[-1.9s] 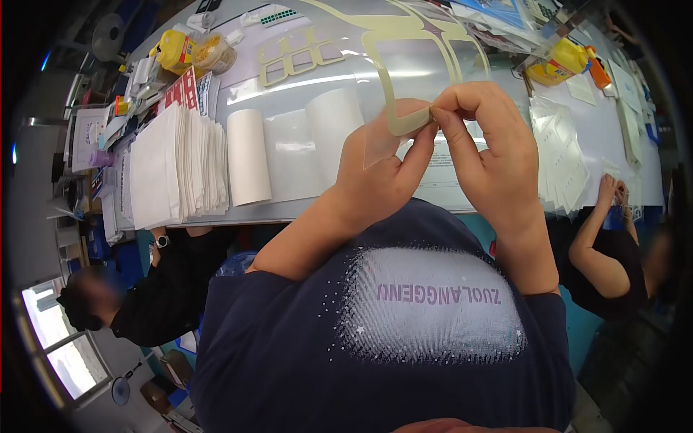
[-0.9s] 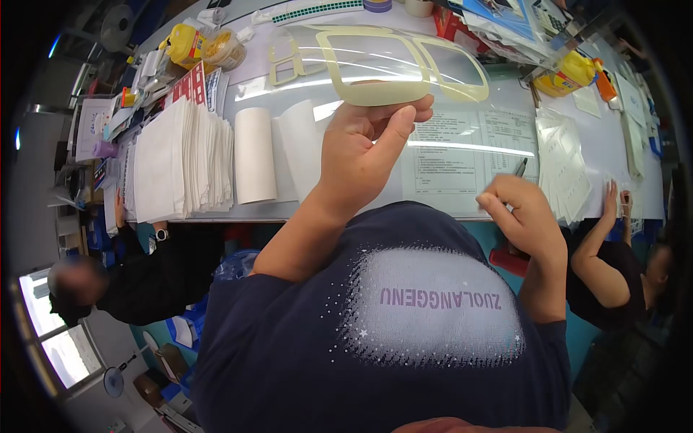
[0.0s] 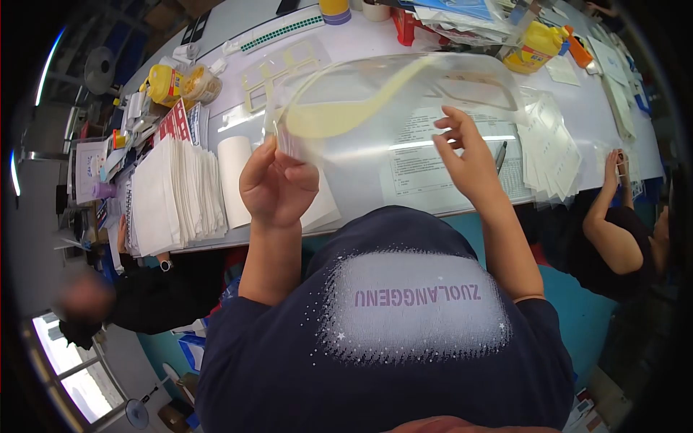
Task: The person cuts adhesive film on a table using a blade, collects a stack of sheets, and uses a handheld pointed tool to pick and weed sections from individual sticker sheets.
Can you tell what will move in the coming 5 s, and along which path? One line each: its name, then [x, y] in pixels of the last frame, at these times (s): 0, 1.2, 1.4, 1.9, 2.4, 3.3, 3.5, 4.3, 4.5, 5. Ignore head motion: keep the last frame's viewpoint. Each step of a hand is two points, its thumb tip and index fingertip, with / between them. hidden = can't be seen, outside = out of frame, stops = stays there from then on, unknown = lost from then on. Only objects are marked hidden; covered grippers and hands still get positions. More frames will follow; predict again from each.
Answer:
clear sheet with six frame stickers: [390, 92] [446, 29] [535, 43] [522, 41] [391, 125] [408, 139] [410, 137] stops
left hand: [265, 145]/[284, 108] [244, 151]/[261, 132] [266, 179]/[267, 180] [387, 154]/[390, 139] [305, 140]/[325, 144] [357, 156]/[357, 159] [362, 153]/[361, 156] stops
right hand: [440, 135]/[449, 109] [529, 111]/[527, 106] [549, 136]/[547, 131] [542, 138]/[539, 133] [473, 138]/[471, 138] [466, 129]/[468, 133] stops

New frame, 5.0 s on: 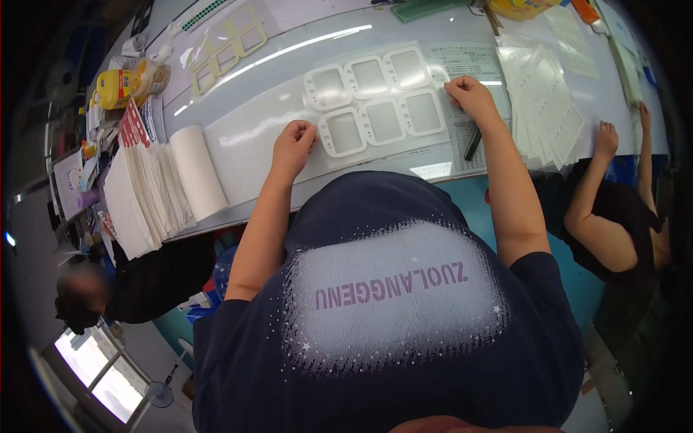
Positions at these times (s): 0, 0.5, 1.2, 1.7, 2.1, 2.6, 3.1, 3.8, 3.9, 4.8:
clear sheet with six frame stickers: [376, 99] [376, 99] [376, 99] [376, 99] [376, 99] [376, 99] [376, 99] [376, 99] [376, 99] [532, 94]
slim black utility knife: [474, 143] [474, 143] [348, 120] [285, 91] [287, 90] [296, 99] [322, 168] [484, 129] stops
left hand: [315, 127]/[314, 129] [336, 122]/[331, 103] [311, 82]/[315, 76] [309, 72]/[315, 74] [308, 80]/[313, 76] [312, 88]/[314, 74] [313, 88]/[314, 75] [330, 177]/[340, 146] [335, 184]/[344, 153] [187, 112]/[178, 100]
right hand: [446, 85]/[449, 89] [468, 97]/[486, 88] [354, 133]/[361, 117] [290, 102]/[298, 84] [293, 103]/[300, 81] [304, 124]/[308, 94] [324, 187]/[330, 165] [477, 138]/[490, 134] [476, 128]/[492, 124] [564, 133]/[570, 134]

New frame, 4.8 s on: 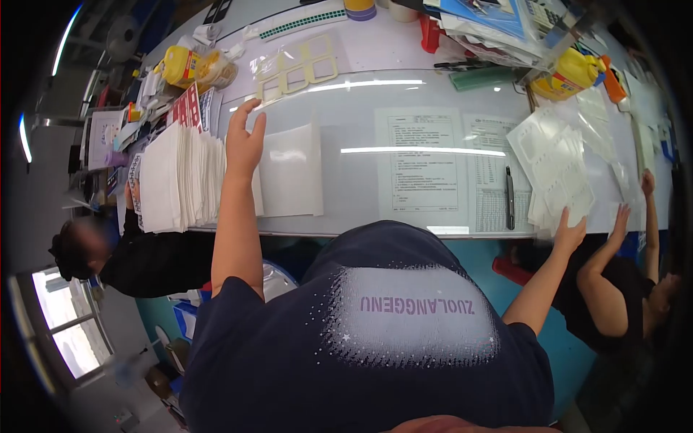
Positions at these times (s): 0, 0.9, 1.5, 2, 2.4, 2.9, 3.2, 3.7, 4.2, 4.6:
clear sheet with six frame stickers: [295, 68] [295, 68] [282, 47] [255, 109] [276, 144] [231, 301] [207, 305] [240, 230] [229, 200] [244, 203]
transparent backing film: hidden hidden hidden hidden hidden [228, 347] [192, 325] [257, 331] [266, 310] hidden
left hand: [264, 116]/[259, 103] [253, 97]/[242, 96] [235, 63]/[235, 60] [189, 156]/[189, 148] [206, 213]/[193, 204] [251, 362]/[233, 347] [196, 339]/[200, 338] [268, 349]/[268, 350] [277, 320]/[282, 321] [201, 323]/[185, 324]
right hand: [574, 208]/[580, 209] [355, 156]/[361, 159] [404, 144]/[404, 147] [389, 138]/[375, 126] [404, 187]/[391, 184] [246, 359]/[246, 352] [217, 323]/[217, 316] [254, 269]/[254, 251] [254, 261]/[254, 238] [285, 246]/[284, 227]

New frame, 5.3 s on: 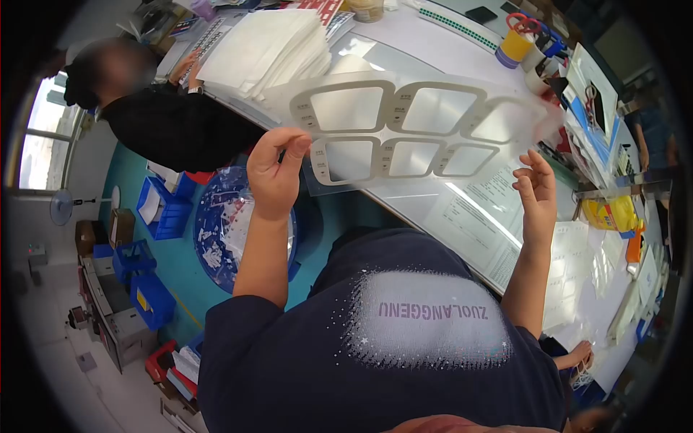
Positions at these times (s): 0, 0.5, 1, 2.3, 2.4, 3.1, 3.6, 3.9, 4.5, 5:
clear sheet with six frame stickers: [417, 132] [405, 96] [376, 72] [383, 111] [386, 111] [421, 103] [494, 153] [551, 136] [596, 125] [485, 130]
white roll of adhesive film: [349, 81] [349, 81] [349, 81] hidden hidden [335, 83] [328, 81] [326, 83] [332, 95] [332, 95]
left hand: [307, 141]/[305, 137] [302, 86]/[302, 84] [289, 63]/[291, 63] [333, 77]/[329, 80] [337, 76]/[333, 78] [350, 106]/[353, 86] [330, 100]/[337, 66] [333, 98]/[337, 66] [475, 124]/[480, 115] [414, 79]/[422, 92]
right hand: [523, 176]/[529, 153] [506, 145]/[500, 142] [468, 109]/[464, 105] [447, 150]/[444, 152] [450, 149]/[446, 150] [478, 146]/[473, 141] [545, 196]/[543, 198] [607, 198]/[605, 189] [609, 213]/[609, 203] [540, 186]/[535, 183]

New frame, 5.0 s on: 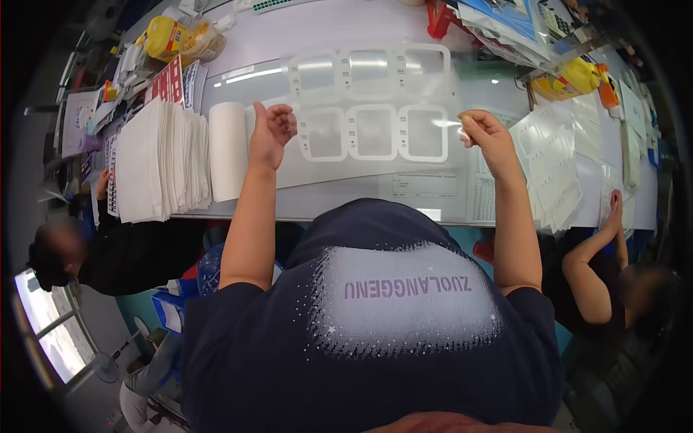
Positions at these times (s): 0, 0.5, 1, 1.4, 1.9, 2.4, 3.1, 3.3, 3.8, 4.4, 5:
clear sheet with six frame stickers: [371, 103] [389, 115] [407, 118] stops
slim black utility knife: hidden hidden hidden hidden hidden hidden hidden hidden hidden [500, 170] [323, 97]
left hand: [271, 103]/[288, 108] [327, 119]/[325, 124] [351, 118]/[342, 120] [353, 118]/[344, 120] [353, 119]/[343, 122] [354, 121]/[345, 124] [351, 123]/[341, 125] [352, 128]/[343, 125] [384, 146]/[386, 118] [371, 123]/[374, 106] [352, 89]/[344, 78]
right hand: [469, 120]/[463, 118] [461, 121]/[462, 126] [474, 126]/[475, 132] [475, 127]/[475, 132] [473, 126]/[474, 131] [473, 126]/[474, 131] [471, 125]/[473, 130] [471, 126]/[472, 130] [480, 129]/[486, 124] [491, 180]/[493, 179] [335, 112]/[344, 103]

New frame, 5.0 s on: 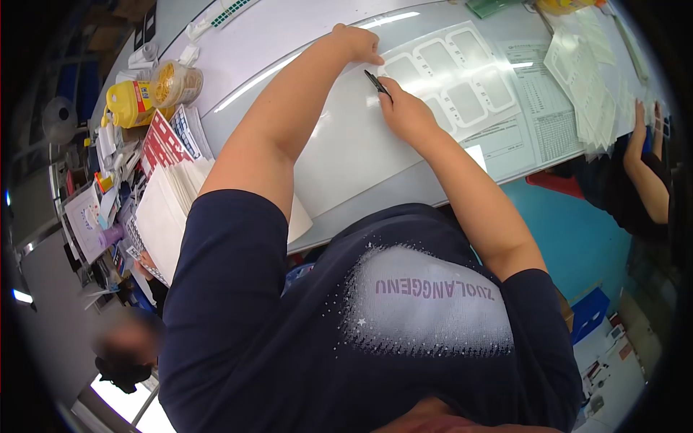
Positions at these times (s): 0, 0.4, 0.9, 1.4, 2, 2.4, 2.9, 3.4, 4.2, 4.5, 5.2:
clear sheet with six frame stickers: [449, 82] [449, 82] [449, 82] [449, 82] [449, 82] [449, 82] [458, 83] [502, 91] [601, 93] [606, 102] [606, 102]
white roll of adhesive film: [284, 214] [284, 214] [284, 214] [284, 214] [284, 214] [284, 214] [284, 214] [297, 185] [340, 180] [383, 165] [361, 143]
slim black utility knife: [379, 87] [371, 78] [370, 77] [400, 122] [495, 193] [551, 129] hidden hidden [554, 129] stops
left hand: [379, 64]/[364, 55] [378, 65]/[363, 55] [376, 68]/[363, 56] [375, 68]/[362, 56] [379, 67]/[373, 55] [444, 167]/[447, 128] [447, 168]/[455, 129] [283, 173]/[237, 171] [300, 171]/[261, 165] [358, 189]/[322, 173] [414, 200]/[391, 170]
right hand: [382, 98]/[384, 83] [378, 90]/[379, 77] [376, 91]/[378, 78] [406, 136]/[407, 121] [487, 205]/[494, 190] [546, 139]/[556, 128] [519, 77]/[524, 73] [546, 87]/[540, 83] [595, 97]/[604, 91] [480, 113]/[466, 102] [404, 159]/[394, 159]

